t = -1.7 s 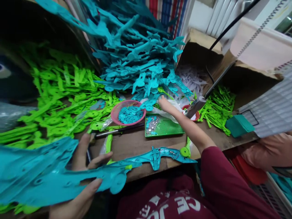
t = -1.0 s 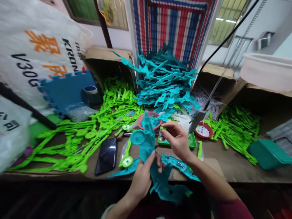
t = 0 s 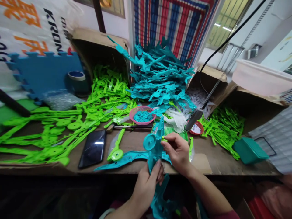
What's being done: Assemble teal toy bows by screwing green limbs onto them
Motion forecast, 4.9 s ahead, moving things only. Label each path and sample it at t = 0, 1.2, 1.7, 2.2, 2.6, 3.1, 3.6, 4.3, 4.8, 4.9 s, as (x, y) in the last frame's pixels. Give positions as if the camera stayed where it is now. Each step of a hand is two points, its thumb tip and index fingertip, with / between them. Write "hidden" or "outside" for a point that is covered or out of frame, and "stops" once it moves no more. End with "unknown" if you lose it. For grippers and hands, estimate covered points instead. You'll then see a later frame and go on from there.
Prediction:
teal bow outer shell half: (159, 181) (158, 153) (160, 145) (153, 156) (153, 156) (156, 157) (159, 155) (165, 155) stops
teal bow inner shell half: (162, 157) (162, 157) (153, 158) (145, 162) hidden hidden hidden hidden hidden hidden
gray electric screwdriver: (193, 119) (193, 119) (193, 119) (193, 119) (193, 119) (193, 119) (190, 115) (172, 115) stops
left hand: (163, 160)/(157, 175) (146, 189)/(148, 187) (122, 167)/(126, 163) (103, 183)/(101, 177) (123, 175)/(124, 162) (146, 171)/(152, 158) (156, 164)/(162, 159) (165, 167)/(170, 161) stops
right hand: (161, 143)/(162, 142) (167, 153)/(158, 143) (168, 149)/(160, 139) (162, 155)/(152, 147) (161, 159)/(155, 147) (176, 145)/(176, 140) (186, 123)/(185, 119) (165, 120)/(167, 118) stops

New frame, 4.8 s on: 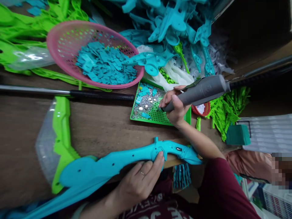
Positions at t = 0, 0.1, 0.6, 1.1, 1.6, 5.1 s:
teal bow outer shell half: (156, 150) (156, 150) (156, 150) (148, 153) (156, 149) (178, 154)
gray electric screwdriver: (196, 92) (196, 92) hidden hidden (197, 92) (194, 75)
left hand: (154, 172)/(164, 160) (154, 172)/(164, 160) (155, 173)/(163, 161) (155, 174)/(160, 167) (156, 173)/(164, 160) (182, 149)/(182, 148)
right hand: (173, 94)/(171, 81) (173, 94)/(172, 82) (193, 150)/(197, 126) (155, 178)/(156, 160) (175, 92)/(174, 86) (176, 82)/(174, 81)

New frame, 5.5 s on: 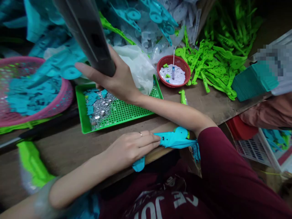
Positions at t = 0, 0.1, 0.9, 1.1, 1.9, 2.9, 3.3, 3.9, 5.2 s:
teal bow outer shell half: (141, 158) (140, 158) (136, 143) (136, 145) (141, 144) (138, 139) (137, 139) (138, 139) (131, 147)
gray electric screwdriver: (87, 33) (80, 34) (72, 40) (77, 46) (81, 53) (84, 55) (80, 52) (78, 54) (95, 48)
left hand: (149, 148)/(163, 144) (146, 149)/(163, 143) (160, 149)/(160, 143) (159, 144)/(162, 136) (160, 143)/(160, 135) (152, 152)/(159, 147) (150, 149)/(158, 144) (149, 152)/(158, 146) (156, 144)/(157, 146)
right hand: (66, 58)/(86, 59) (68, 58)/(88, 62) (68, 67)/(87, 69) (68, 71)/(84, 69) (80, 68)/(78, 66) (72, 67)/(77, 61) (64, 74)/(77, 59) (62, 75)/(72, 58) (125, 71)/(125, 63)

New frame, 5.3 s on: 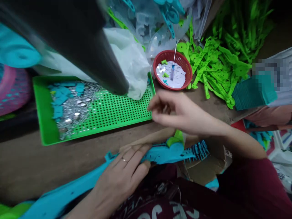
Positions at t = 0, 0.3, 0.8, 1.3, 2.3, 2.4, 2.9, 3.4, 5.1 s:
teal bow outer shell half: (112, 164) (114, 161) (111, 163) (111, 162) (119, 168) (120, 169) (126, 164) (113, 175) (128, 162)
left hand: (144, 163)/(147, 163) (144, 166)/(148, 164) (144, 167)/(147, 165) (144, 162)/(151, 153) (163, 160)/(167, 149) (163, 162)/(169, 150) (162, 169)/(164, 151) (146, 185)/(152, 165) (157, 168)/(158, 154)
right hand: (151, 116)/(148, 112) (166, 145)/(157, 142) (164, 151)/(157, 148) (166, 149)/(160, 149) (175, 116)/(178, 99) (192, 107)/(193, 50) unknown

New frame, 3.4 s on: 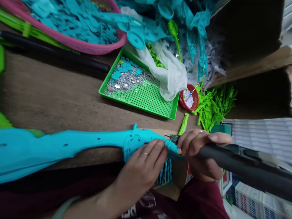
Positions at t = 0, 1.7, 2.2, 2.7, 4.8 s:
teal bow outer shell half: (132, 143) (133, 143) (133, 143) (134, 143) (119, 159)
gray electric screwdriver: (242, 167) (235, 111) (213, 149) (209, 138) (176, 79)
green bow limb with clear blade: (184, 124) (184, 124) (184, 124) (184, 124) (161, 141)
green bow limb with clear blade: (4, 116) hidden hidden hidden (64, 128)
left hand: (162, 158)/(167, 147) (159, 156)/(162, 145) (159, 159)/(163, 150) (156, 158)/(163, 150) (146, 179)/(132, 173)
right hand: (207, 166)/(205, 139) (189, 98)/(189, 86) (176, 148)/(181, 131) (190, 146)/(180, 125) (161, 200)/(153, 185)

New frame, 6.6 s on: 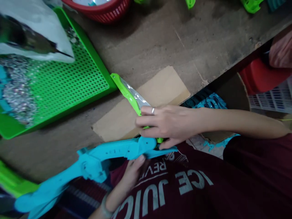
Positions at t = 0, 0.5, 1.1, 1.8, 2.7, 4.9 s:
teal bow outer shell half: (90, 165) (86, 166) (91, 165) (92, 156) (17, 195) (68, 166)
green bow limb with clear blade: (136, 103) (159, 102) (159, 117) (143, 112) hidden (136, 118)
green bow limb with clear blade: (14, 181) outside outside outside outside hidden
left hand: (141, 155)/(149, 144) (143, 154)/(146, 145) (155, 148)/(156, 139) (144, 142)/(155, 131) (47, 175)/(64, 173) (138, 154)/(147, 136)
right hand: (157, 144)/(147, 135) (154, 141)/(151, 131) (149, 149)/(144, 132) (46, 99)/(73, 63) unknown

